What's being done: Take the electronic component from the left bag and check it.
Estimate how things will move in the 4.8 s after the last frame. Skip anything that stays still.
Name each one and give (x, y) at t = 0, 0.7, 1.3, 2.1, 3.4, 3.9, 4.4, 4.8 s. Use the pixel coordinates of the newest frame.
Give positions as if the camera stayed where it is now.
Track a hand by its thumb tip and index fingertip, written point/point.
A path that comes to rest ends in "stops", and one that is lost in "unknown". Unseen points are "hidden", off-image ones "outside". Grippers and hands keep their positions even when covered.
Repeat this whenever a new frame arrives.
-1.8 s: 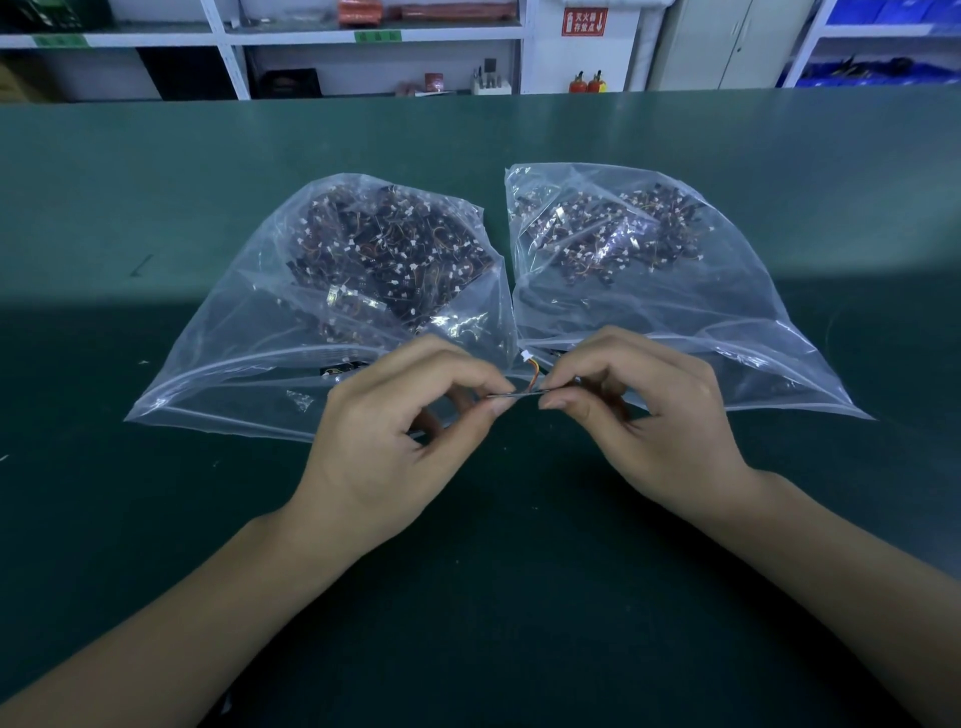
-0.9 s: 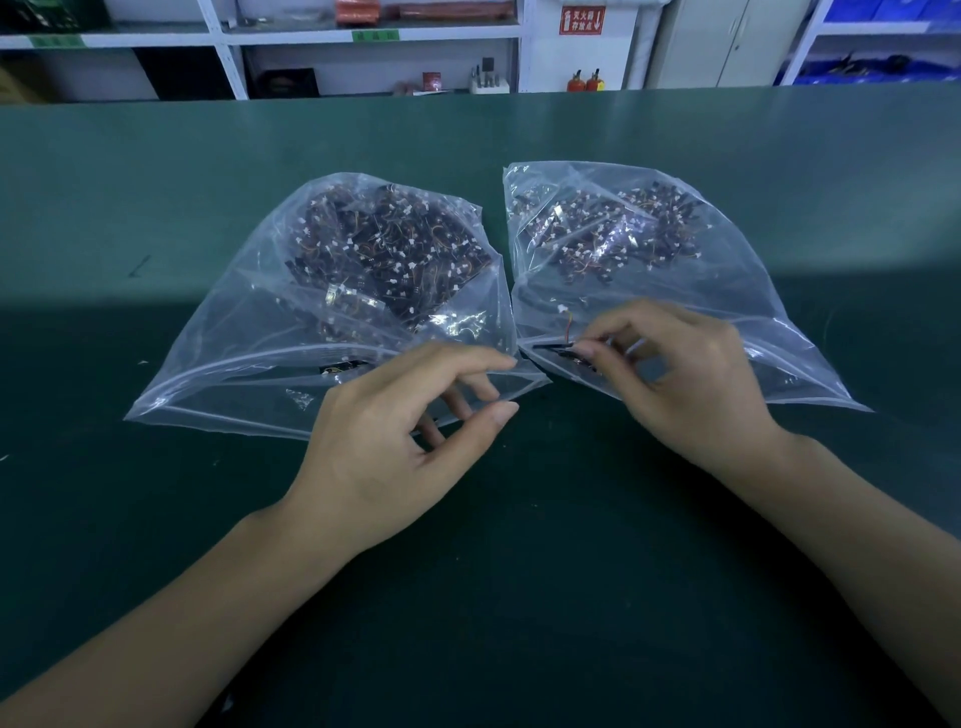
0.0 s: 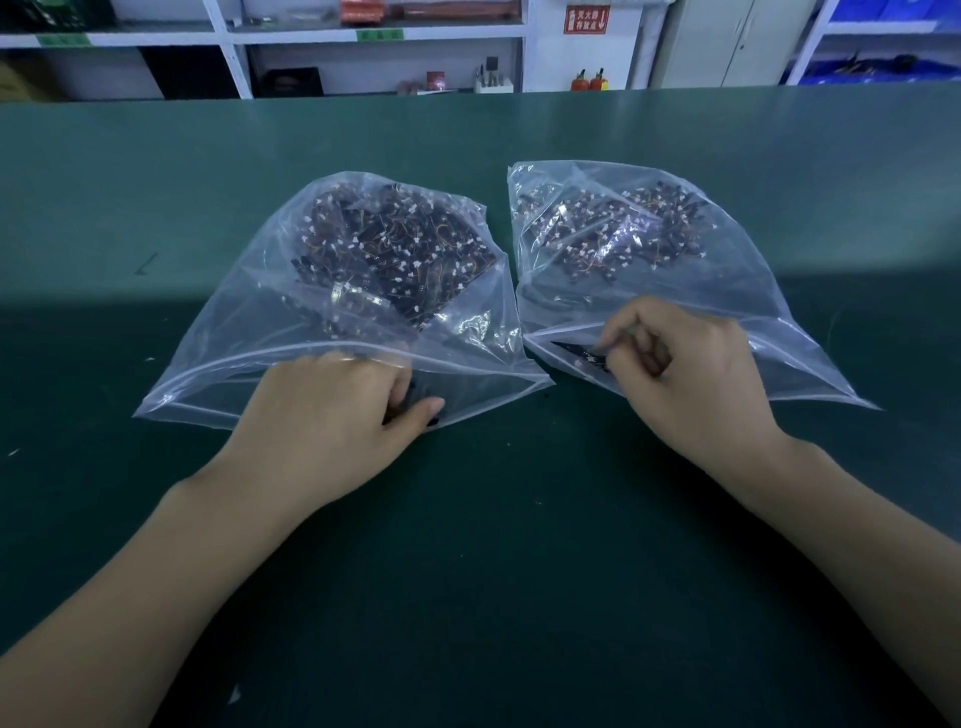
small black wired electronic component: hidden (441, 411) (520, 406) (520, 401) (521, 399) (525, 393) stops
small black wired electronic component: hidden hidden hidden (502, 401) (479, 455) (479, 455) (479, 455) hidden
left hand: (441, 394)/(375, 410) (475, 437)/(454, 423) (502, 412)/(511, 403) (487, 416)/(519, 364) (505, 403)/(510, 416) (497, 389)/(491, 386) (492, 386)/(486, 389) (496, 391)/(492, 394)
right hand: (628, 345)/(612, 350) (599, 360)/(575, 367) (524, 433)/(528, 384) (546, 398)/(550, 397) (543, 390)/(536, 385) (542, 391)/(543, 380) (542, 392)/(553, 383) (544, 387)/(551, 383)

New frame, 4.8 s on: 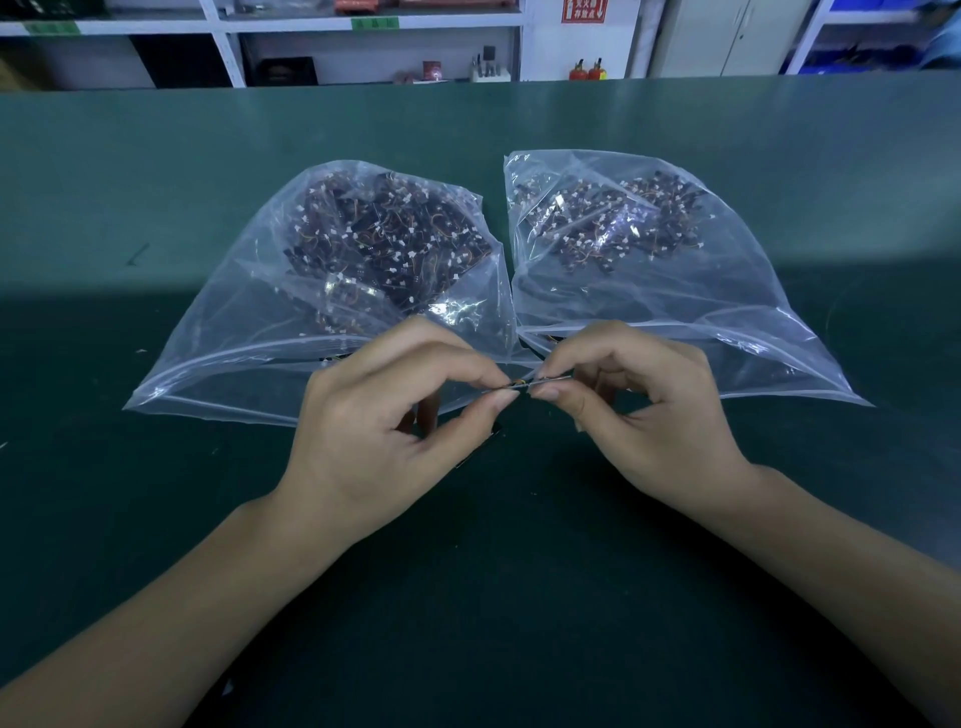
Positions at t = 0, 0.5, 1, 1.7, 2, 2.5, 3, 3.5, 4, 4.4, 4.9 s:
small black wired electronic component: (527, 381) (526, 383) (538, 378) (598, 341) (582, 349) hidden hidden hidden hidden hidden hidden
small black wired electronic component: hidden hidden hidden hidden (487, 432) (491, 432) (520, 405) (514, 387) (519, 381) stops
left hand: (490, 381)/(487, 384) (490, 382)/(487, 383) (501, 388)/(494, 342) (509, 413)/(481, 434) (515, 450)/(483, 423) (492, 442)/(510, 427) (516, 415)/(474, 390) (512, 401)/(499, 402) (500, 388)/(490, 382) (505, 390)/(499, 376) (503, 388)/(484, 387)
right hand: (539, 377)/(547, 372) (534, 381)/(543, 372) (548, 376)/(558, 378) (612, 340)/(617, 348) (608, 346)/(595, 342) (557, 394)/(540, 389) (519, 428)/(525, 386) (546, 381)/(557, 374) (537, 379)/(543, 368) stops

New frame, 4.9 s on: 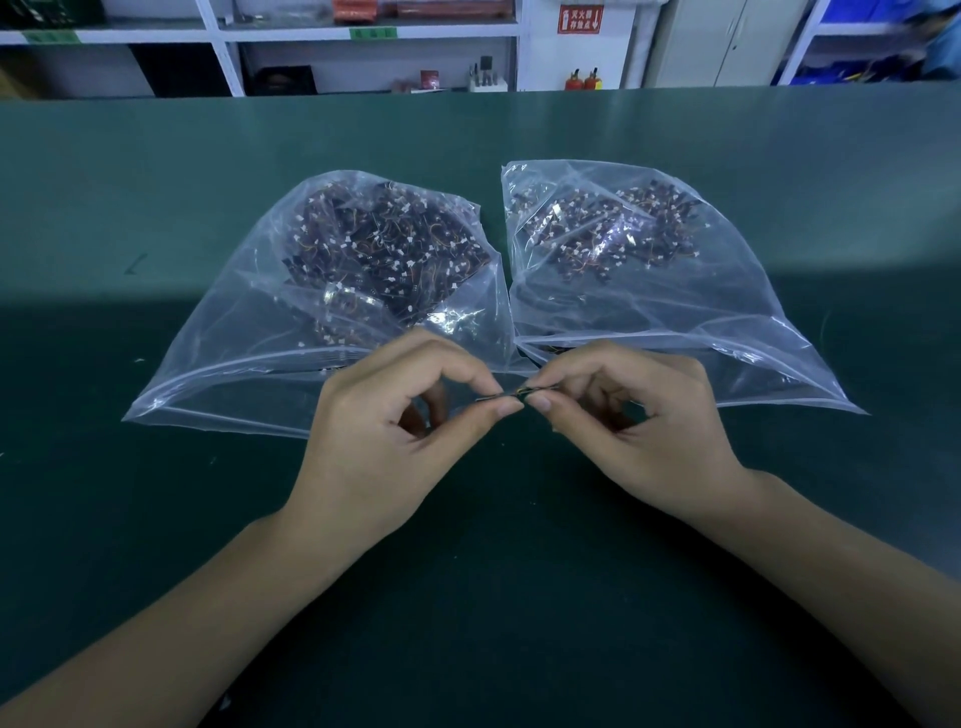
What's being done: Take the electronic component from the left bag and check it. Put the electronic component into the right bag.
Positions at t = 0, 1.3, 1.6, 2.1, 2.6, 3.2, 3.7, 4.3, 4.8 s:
small black wired electronic component: (521, 393) (614, 358) (599, 349) (583, 356) hidden hidden hidden hidden hidden
small black wired electronic component: hidden hidden hidden hidden hidden (449, 382) (518, 393) stops
left hand: (502, 399)/(482, 397) (486, 389)/(411, 441) (458, 364)/(393, 427) (430, 377)/(419, 365) (410, 384)/(409, 354) (404, 396)/(439, 382) (464, 391)/(506, 410) (484, 382)/(496, 375) (487, 383)/(475, 384)
right hand: (538, 386)/(536, 380) (594, 365)/(597, 370) (611, 349)/(625, 360) (602, 352)/(612, 361) (602, 362)/(587, 358) (592, 362)/(573, 364) (544, 379)/(536, 378) (537, 389)/(533, 387) (541, 383)/(537, 378)

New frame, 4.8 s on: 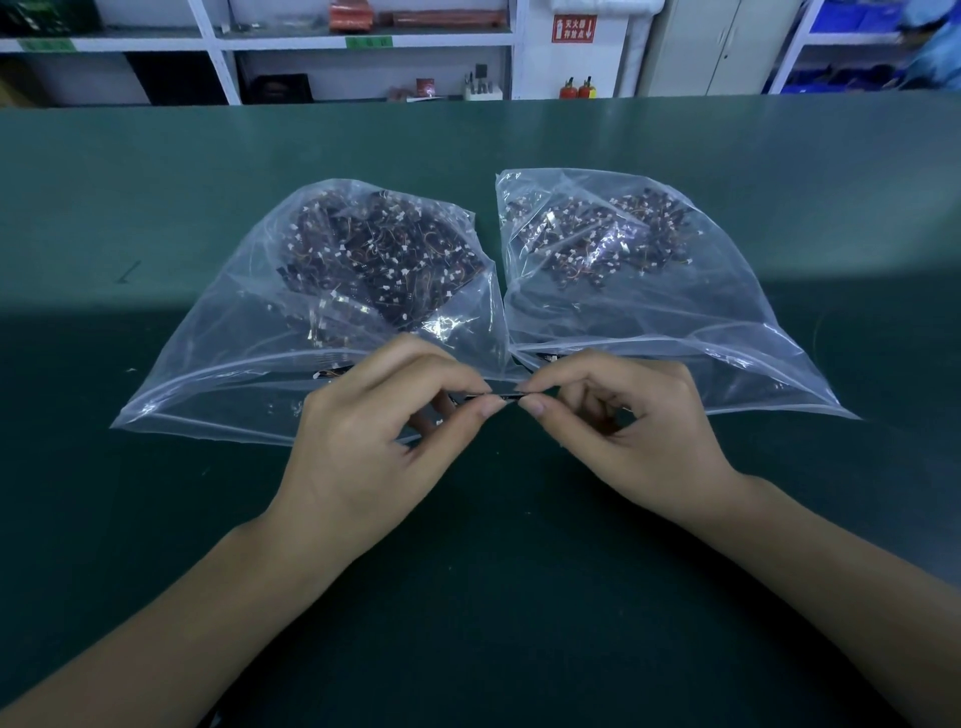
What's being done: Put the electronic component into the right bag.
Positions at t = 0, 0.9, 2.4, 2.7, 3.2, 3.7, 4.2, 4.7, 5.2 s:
small black wired electronic component: (508, 396) (509, 398) (572, 353) (567, 363) hidden hidden hidden hidden hidden
left hand: (481, 392)/(469, 393) (488, 401)/(472, 404) (404, 393)/(404, 381) (388, 397)/(389, 385) (375, 374)/(398, 367) (435, 367)/(453, 354) (503, 412)/(508, 387) (502, 411)/(505, 374) (484, 399)/(481, 397)
right hand: (535, 391)/(531, 386) (535, 390)/(531, 387) (597, 354)/(596, 356) (607, 368)/(587, 367) (586, 373)/(575, 386) (570, 376)/(553, 379) (515, 417)/(518, 389) (520, 409)/(525, 404) (533, 398)/(514, 380)

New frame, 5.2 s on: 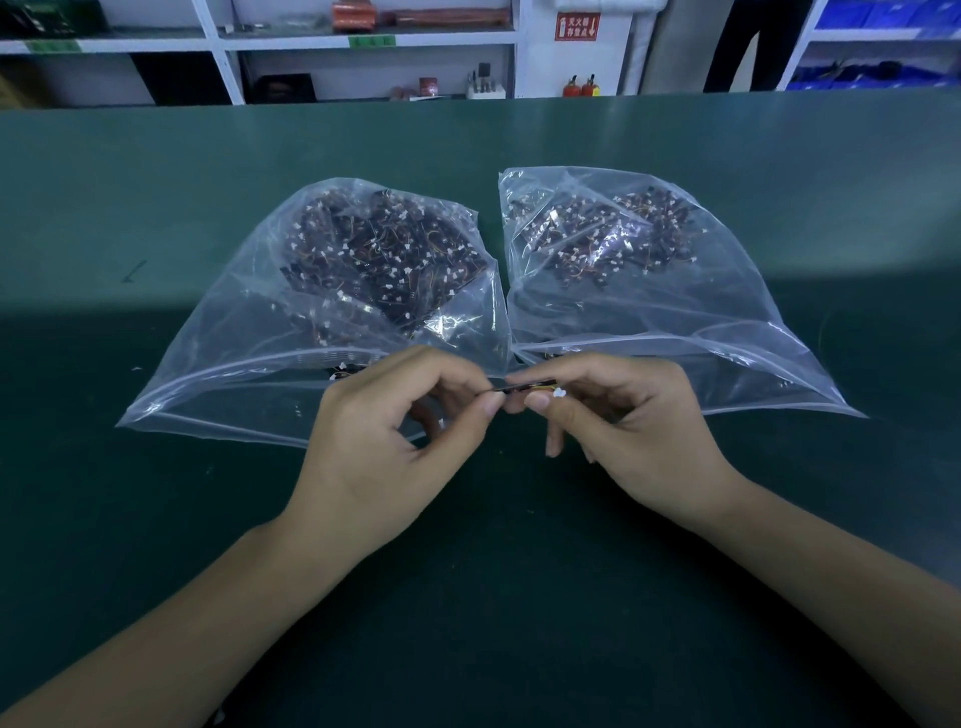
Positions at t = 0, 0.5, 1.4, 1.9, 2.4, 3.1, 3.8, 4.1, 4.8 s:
small black wired electronic component: (521, 389) (516, 388) (516, 390) (517, 390) (600, 345) (583, 362) (562, 361) hidden hidden
small black wired electronic component: (448, 403) (448, 403) (448, 403) (448, 403) (448, 403) (448, 403) (443, 410) (483, 400) (511, 407)
left hand: (487, 397)/(484, 395) (478, 397)/(478, 399) (478, 401)/(478, 406) (488, 406)/(485, 397) (482, 394)/(461, 428) (441, 393)/(383, 444) (433, 408)/(435, 406) (462, 404)/(453, 411) (476, 404)/(470, 413)
right hand: (536, 397)/(516, 379) (531, 392)/(521, 383) (530, 394)/(520, 391) (539, 390)/(529, 388) (607, 348)/(609, 355) (597, 370)/(590, 364) (596, 361)/(582, 379) (562, 367)/(546, 354) (535, 397)/(535, 401)

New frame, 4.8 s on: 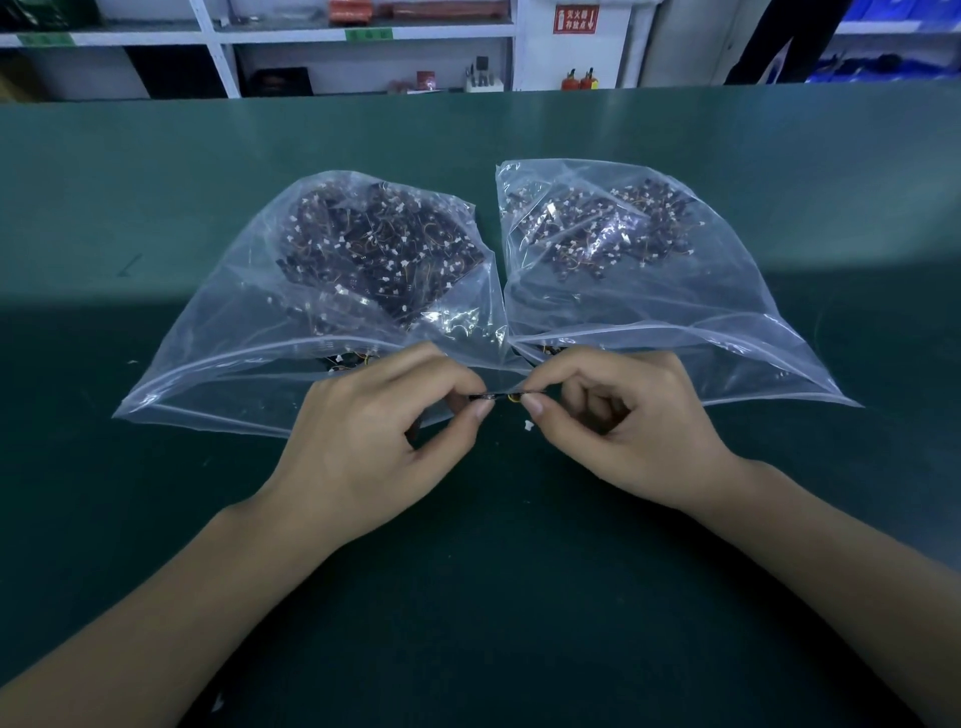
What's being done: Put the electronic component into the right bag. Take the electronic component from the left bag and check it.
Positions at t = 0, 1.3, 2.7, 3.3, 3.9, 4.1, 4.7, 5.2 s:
small black wired electronic component: hidden hidden hidden (384, 377) (483, 386) (480, 403) (507, 403) (499, 391)
left hand: (473, 396)/(467, 405) (472, 396)/(464, 420) (404, 386)/(409, 363) (427, 360)/(441, 350) (467, 368)/(473, 345) (471, 385)/(477, 371) (499, 389)/(494, 378) (492, 389)/(474, 397)
right hand: (532, 388)/(531, 392) (527, 397)/(527, 401) (603, 355)/(568, 368) (547, 363)/(522, 361) (499, 410)/(506, 361) (499, 414)/(498, 379) (509, 402)/(506, 400) (511, 400)/(510, 396)

